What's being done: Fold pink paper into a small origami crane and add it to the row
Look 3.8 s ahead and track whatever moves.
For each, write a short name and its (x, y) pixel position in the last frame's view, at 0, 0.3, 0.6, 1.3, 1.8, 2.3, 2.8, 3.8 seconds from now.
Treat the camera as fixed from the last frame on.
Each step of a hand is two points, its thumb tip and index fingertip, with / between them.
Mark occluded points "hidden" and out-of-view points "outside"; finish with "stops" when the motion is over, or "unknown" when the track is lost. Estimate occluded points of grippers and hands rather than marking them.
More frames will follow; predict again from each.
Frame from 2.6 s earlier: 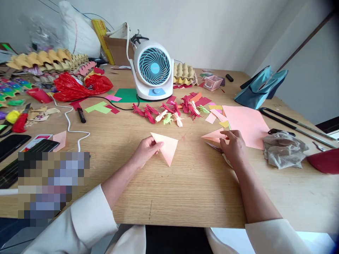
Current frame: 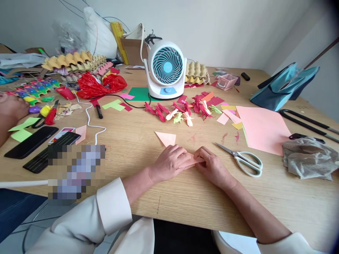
left hand: (188, 164)/(192, 159) (186, 163)/(188, 162) (189, 168)/(187, 164) (186, 161)/(186, 164) (183, 158)/(185, 160) (186, 156)/(185, 157) (189, 157)/(185, 160) (189, 158)/(186, 162)
right hand: (201, 161)/(197, 162) (197, 163)/(196, 166) (195, 165)/(195, 167) (197, 164)/(197, 168) (197, 162)/(197, 165) (196, 160)/(196, 163) (195, 161)/(196, 163) (200, 162)/(204, 167)

